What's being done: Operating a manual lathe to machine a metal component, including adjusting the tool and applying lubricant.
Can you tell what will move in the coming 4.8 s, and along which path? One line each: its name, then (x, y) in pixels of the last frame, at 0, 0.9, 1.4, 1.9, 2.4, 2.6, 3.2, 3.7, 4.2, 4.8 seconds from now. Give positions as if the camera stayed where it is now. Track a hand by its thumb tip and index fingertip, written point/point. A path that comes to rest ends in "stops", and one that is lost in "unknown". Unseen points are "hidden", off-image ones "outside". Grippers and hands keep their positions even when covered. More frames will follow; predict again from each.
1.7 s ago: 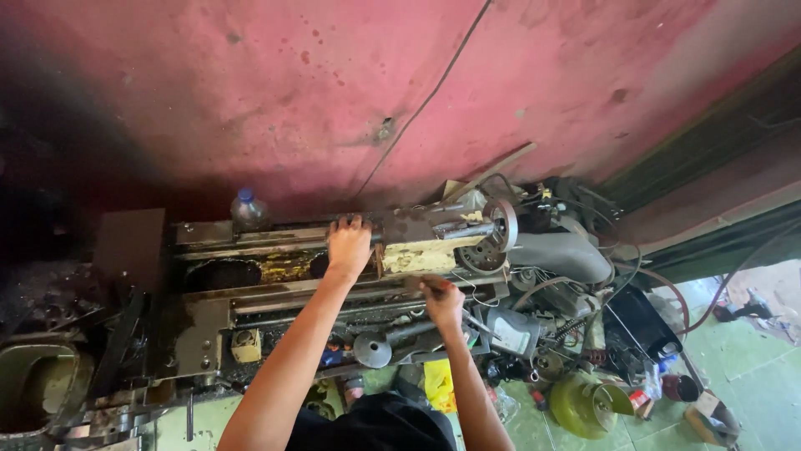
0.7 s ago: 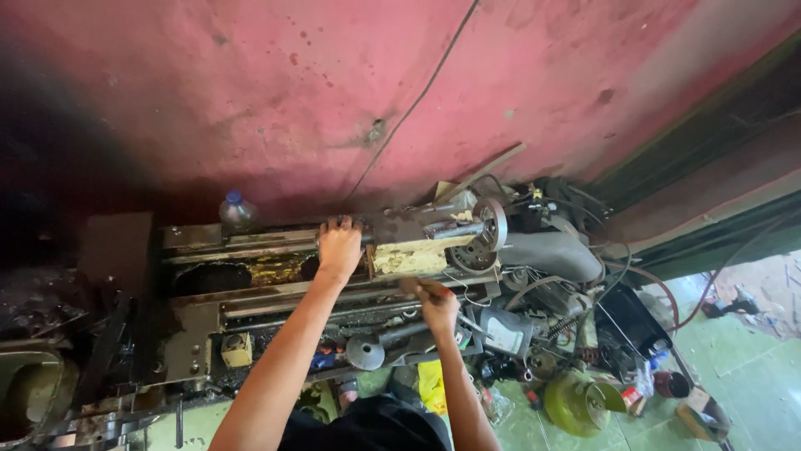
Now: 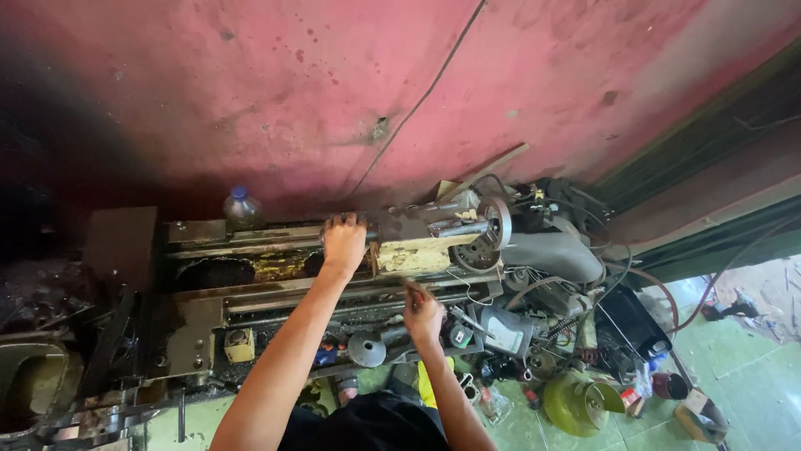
paintbrush with red-orange handle: (412, 292) (401, 292) (397, 294) (395, 297) (388, 295) (381, 292) (390, 295) (388, 294) (381, 293) (363, 287)
left hand: (363, 247)/(360, 225) (358, 239)/(361, 223) (353, 242)/(360, 228) (351, 240)/(360, 227) (354, 241)/(361, 228) (356, 245)/(360, 226) (357, 252)/(354, 220) (351, 256)/(356, 222) stops
right hand: (406, 293)/(404, 286) (397, 295)/(394, 288) (393, 293)/(390, 289) (392, 297)/(389, 289) (383, 294)/(382, 290) (377, 291)/(379, 290) (388, 292)/(385, 288) (380, 293)/(379, 288) (378, 293)/(376, 289) (353, 289)/(360, 292)

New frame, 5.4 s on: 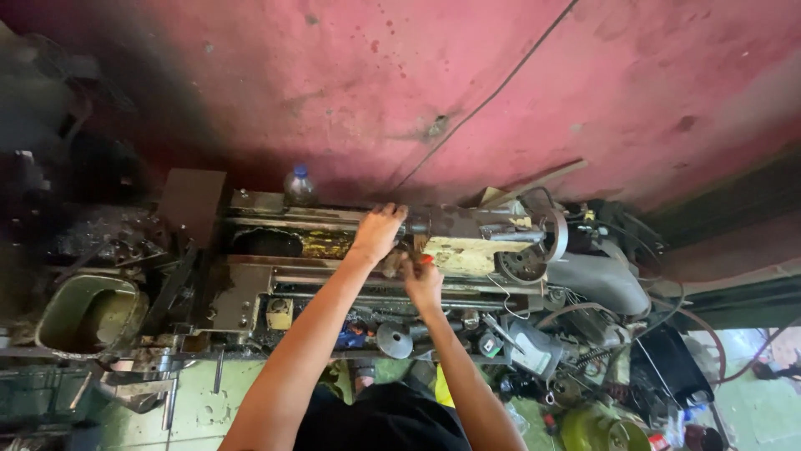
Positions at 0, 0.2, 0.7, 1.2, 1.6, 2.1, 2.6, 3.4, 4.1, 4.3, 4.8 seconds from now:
paintbrush with red-orange handle: (409, 261) (410, 270) (402, 263) (402, 266) (412, 269) (412, 268) (415, 269) (395, 278) (398, 283) (414, 287) (416, 270)
left hand: (394, 243)/(402, 213) (394, 243)/(402, 212) (403, 239)/(401, 212) stops
right hand: (400, 258)/(403, 266) (405, 269)/(410, 272) (396, 263)/(405, 263) (398, 261)/(402, 266) (406, 271)/(407, 268) (402, 269)/(409, 270) (406, 271)/(410, 272) (390, 277)/(391, 273) (397, 281)/(398, 278) (412, 287)/(415, 287) (412, 270)/(413, 271)

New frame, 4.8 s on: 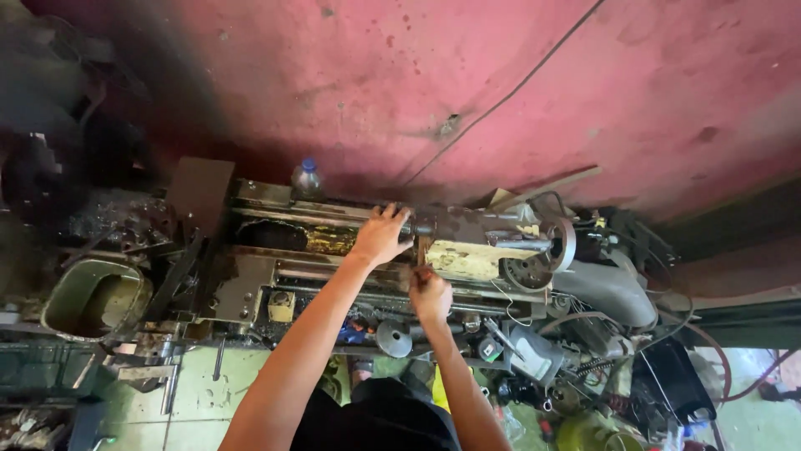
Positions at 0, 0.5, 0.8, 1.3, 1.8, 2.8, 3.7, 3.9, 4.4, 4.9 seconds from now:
paintbrush with red-orange handle: (419, 276) (409, 271) (408, 269) (413, 279) (414, 274) (420, 279) (393, 278) (409, 272) (407, 264) (402, 266)
right hand: (415, 275)/(416, 276) (405, 269)/(412, 273) (399, 269)/(407, 277) (405, 274)/(410, 282) (405, 274)/(410, 275) (416, 281)/(418, 275) (391, 276)/(392, 274) (407, 273)/(410, 276) (402, 265)/(409, 270) (394, 267)/(398, 263)

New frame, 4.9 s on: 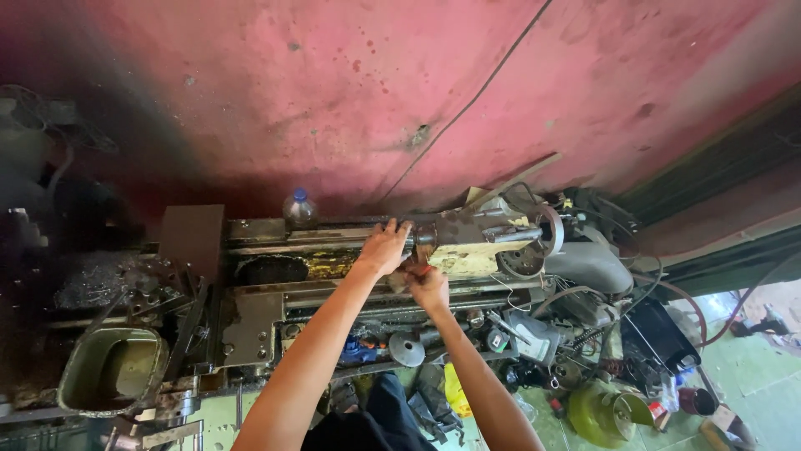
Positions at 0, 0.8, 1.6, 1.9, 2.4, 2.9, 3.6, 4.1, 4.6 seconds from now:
right hand: (404, 276)/(406, 272) (392, 278)/(405, 284) (396, 280)/(400, 276) (394, 283)/(395, 279) (405, 284)/(409, 288) (411, 278)/(417, 286) (408, 276)/(412, 282) (409, 281)/(415, 289) (401, 281)/(404, 283)

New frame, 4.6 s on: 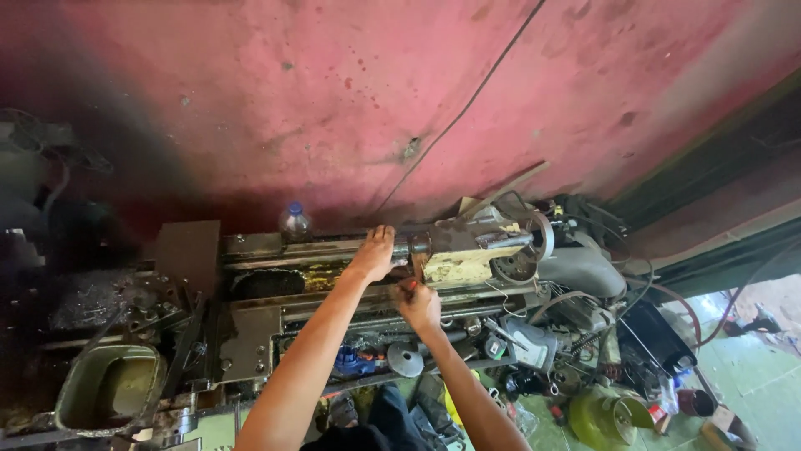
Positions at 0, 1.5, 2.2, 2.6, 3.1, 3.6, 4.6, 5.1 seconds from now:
paintbrush with red-orange handle: (404, 288) (405, 286) (393, 292) (396, 292) (399, 290) (402, 281) (396, 271) (406, 266)
right hand: (398, 289)/(400, 291) (397, 288)/(400, 290) (387, 291)/(392, 296) (391, 294)/(395, 295) (393, 290)/(398, 294) (396, 284)/(401, 284) (385, 269)/(390, 277) (397, 266)/(400, 264)

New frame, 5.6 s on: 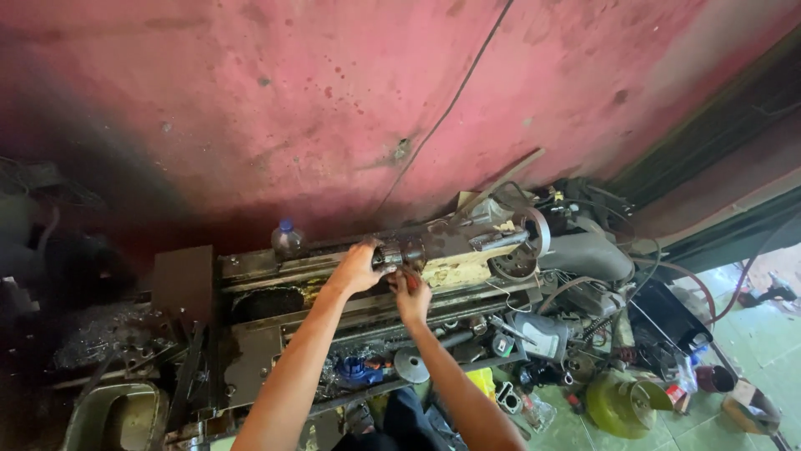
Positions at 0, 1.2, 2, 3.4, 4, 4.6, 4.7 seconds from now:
paintbrush with red-orange handle: (408, 278) (406, 280) (391, 266) (379, 243) (378, 235) (371, 238) (373, 239)
left hand: (386, 272)/(381, 254) (353, 317)/(342, 299) (366, 286)/(362, 276) (385, 280)/(366, 269) (399, 249)/(391, 266) (396, 258)/(387, 267) (396, 260)/(386, 265)
right hand: (399, 272)/(399, 269) (402, 287)/(407, 281) (393, 276)/(388, 270) (374, 258)/(380, 255) (373, 250)/(376, 245) (367, 257)/(369, 250) (365, 256)/(369, 246)

